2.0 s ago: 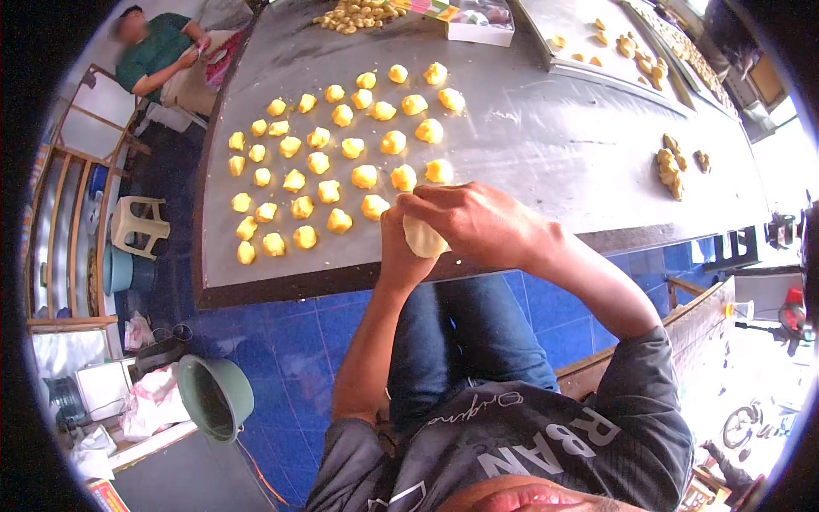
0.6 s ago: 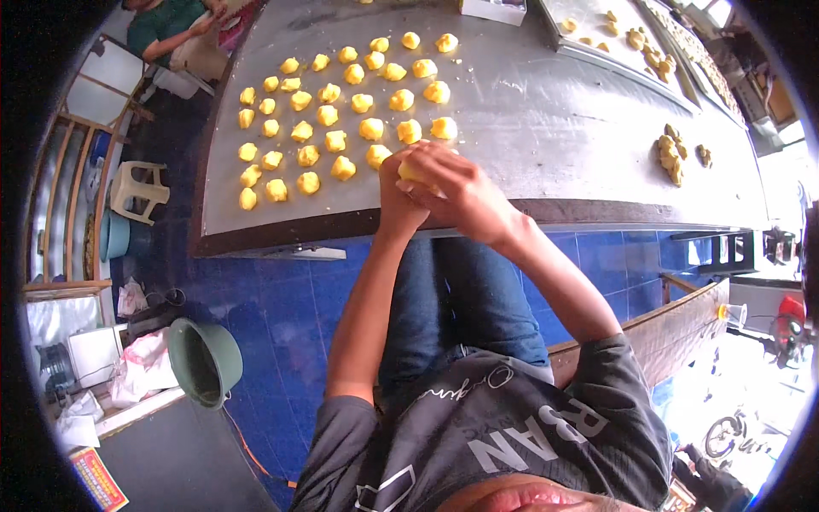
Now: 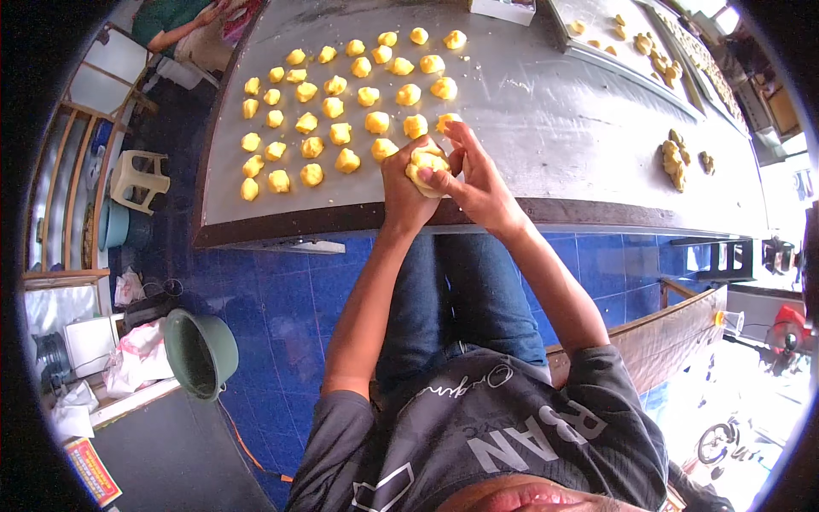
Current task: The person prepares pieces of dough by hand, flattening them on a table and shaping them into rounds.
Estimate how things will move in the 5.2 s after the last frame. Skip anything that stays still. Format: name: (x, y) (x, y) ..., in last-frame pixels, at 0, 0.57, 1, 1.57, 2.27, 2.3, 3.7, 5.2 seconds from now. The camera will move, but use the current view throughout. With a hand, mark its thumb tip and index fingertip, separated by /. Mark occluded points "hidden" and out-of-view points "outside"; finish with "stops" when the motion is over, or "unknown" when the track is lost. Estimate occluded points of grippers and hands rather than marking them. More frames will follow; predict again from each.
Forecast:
left hand: (457, 161)/(439, 164) (448, 160)/(432, 162) (452, 165)/(434, 161) (455, 165)/(439, 158) (454, 165)/(438, 162) (454, 167)/(439, 164) (457, 174)/(445, 166) (465, 178)/(442, 163)
right hand: (423, 175)/(442, 127) (405, 183)/(442, 118) (421, 172)/(433, 126) (423, 172)/(434, 126) (427, 175)/(434, 128) (427, 181)/(438, 126) (441, 192)/(432, 147) (444, 186)/(452, 166)

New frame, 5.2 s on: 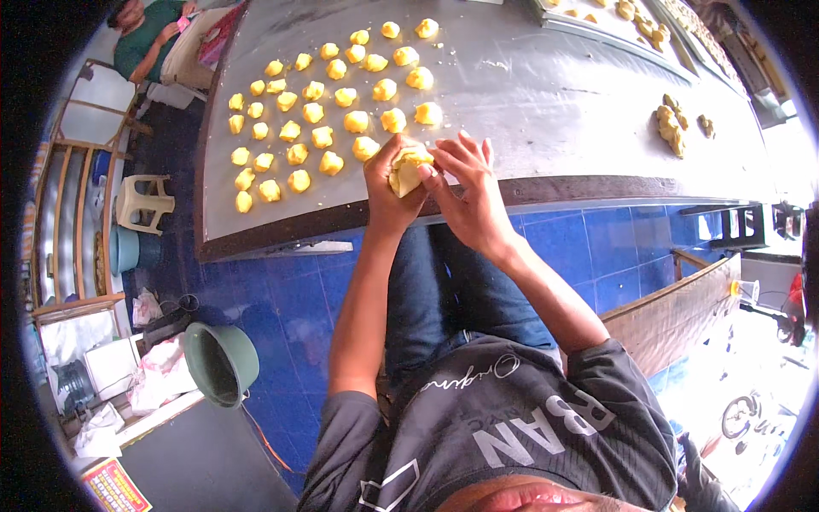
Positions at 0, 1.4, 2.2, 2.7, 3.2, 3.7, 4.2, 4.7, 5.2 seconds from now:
pale dough piece: (408, 174) (412, 171) (410, 179) (423, 181) (419, 184) (433, 171) (426, 167) (412, 166) (415, 165)
left hand: (443, 167)/(419, 155) (437, 157)/(412, 154) (442, 157)/(419, 151) (460, 174)/(416, 123) (456, 180)/(430, 120) (449, 162)/(426, 128) (439, 160)/(429, 151) (438, 155)/(417, 149) (439, 156)/(419, 149)
right hand: (422, 178)/(429, 157) (425, 203)/(431, 157) (412, 200)/(407, 171) (432, 176)/(415, 153) (421, 217)/(418, 181) (424, 188)/(429, 146) (415, 180)/(420, 150) (429, 169)/(440, 129) (415, 168)/(436, 128)

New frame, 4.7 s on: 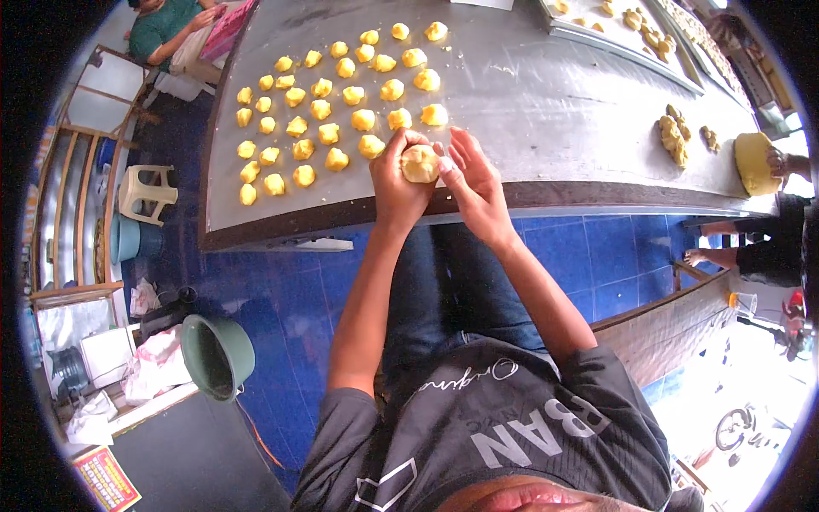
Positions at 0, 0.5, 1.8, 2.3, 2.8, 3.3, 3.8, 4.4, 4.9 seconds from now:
pale dough piece: (420, 164) (423, 164) (484, 144) (493, 128) (493, 151) (494, 128) (488, 129) (489, 136) (490, 138)
left hand: (447, 154)/(426, 147) (447, 156)/(428, 148) (507, 161)/(502, 128) (514, 139)/(507, 108) (508, 149)/(514, 136) (515, 141)/(521, 116) (515, 137)/(519, 119) (505, 150)/(520, 132) (514, 152)/(527, 109)
right hand: (437, 168)/(449, 130) (423, 166)/(446, 128) (512, 136)/(482, 122) (504, 163)/(517, 126) (496, 169)/(524, 116) (566, 149)/(591, 125) (573, 146)/(587, 130) (571, 145)/(584, 128) (569, 141)/(578, 128)

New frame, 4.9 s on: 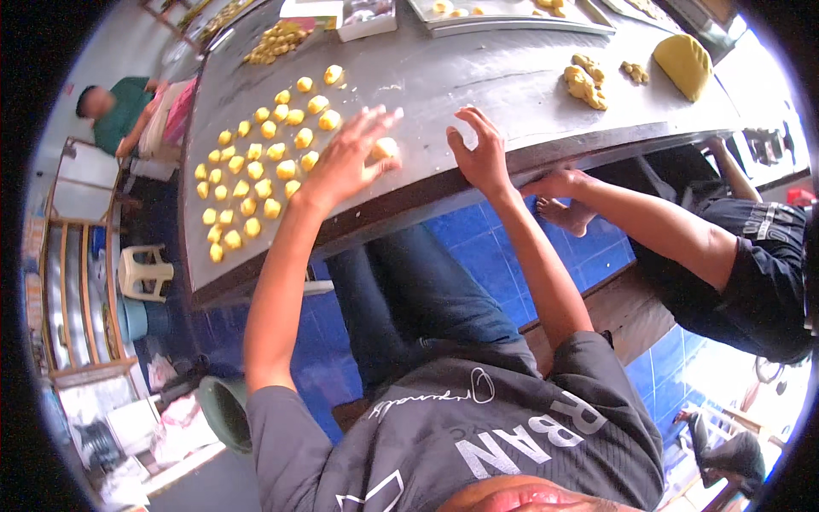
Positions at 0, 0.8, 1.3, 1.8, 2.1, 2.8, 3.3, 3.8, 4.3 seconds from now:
pale dough piece: (385, 151) (398, 145) (398, 145) (398, 145) (398, 145) (398, 145) (403, 149) stops
left hand: (397, 156)/(397, 116) (262, 312)/(283, 277) (264, 294)/(280, 267) (255, 336)/(274, 320) (235, 332)/(251, 312) (234, 326)/(237, 307) (274, 280)/(266, 269) (286, 234)/(272, 219) (291, 239)/(273, 227)
right hand: (454, 129)/(461, 115) (465, 131)/(481, 116) (473, 121)/(494, 102) (384, 135)/(393, 101) (355, 126)/(375, 87) (353, 109)/(366, 80) (398, 170)/(388, 149) (395, 167)/(382, 127) (397, 162)/(385, 134)

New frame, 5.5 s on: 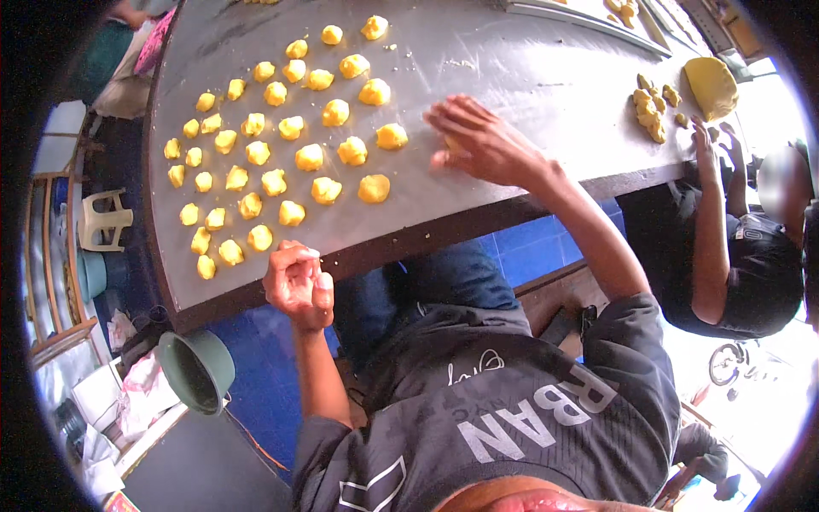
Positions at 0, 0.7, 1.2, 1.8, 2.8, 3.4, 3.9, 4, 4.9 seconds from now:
pale dough piece: (457, 145) (463, 139) (459, 136) (455, 128) (460, 99) (465, 99) (466, 99) (466, 99) (478, 97)
right hand: (435, 158)/(431, 112) (415, 102)/(420, 55) (469, 163)/(450, 124) (452, 148)/(442, 113) (451, 128)/(449, 78) (459, 116)/(448, 85) (466, 88)/(462, 62) (465, 101)/(464, 61) (458, 124)/(450, 84)

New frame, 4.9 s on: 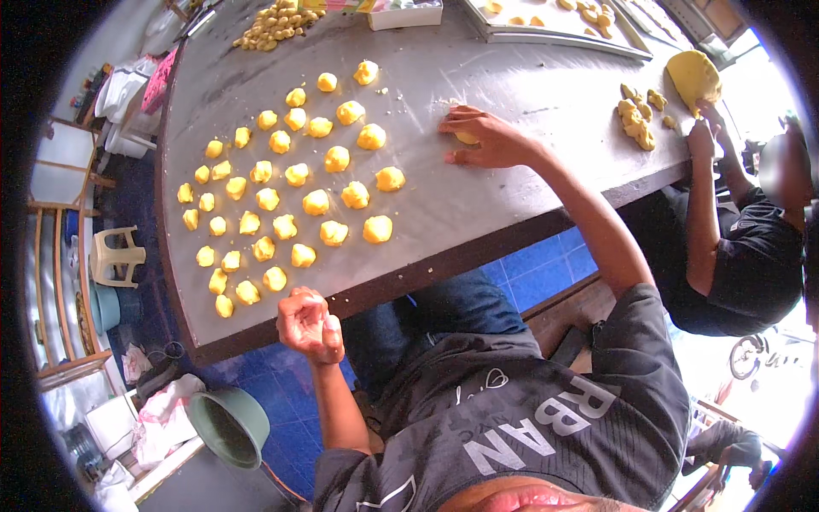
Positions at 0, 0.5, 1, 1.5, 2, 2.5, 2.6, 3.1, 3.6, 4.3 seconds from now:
pale dough piece: (467, 133) (472, 130) (466, 133) (467, 137) (467, 141) (472, 133) (473, 127) (480, 129) (485, 104) (544, 18)
left hand: (331, 315)/(312, 302) (331, 313)/(314, 302) (335, 313)/(316, 304) (336, 314)/(315, 303) (337, 313)/(317, 304) (336, 314)/(317, 305) (336, 313)/(317, 304) (336, 315)/(318, 304) (340, 320)/(319, 311) (354, 323)/(329, 312)
right hand: (451, 161)/(441, 123) (458, 152)/(449, 111) (457, 150)/(447, 105) (459, 159)/(438, 122) (474, 157)/(456, 142) (474, 145)/(466, 131) (478, 149)/(467, 128) (475, 154)/(459, 105) (481, 108)/(471, 80) (533, 10)/(539, 1)

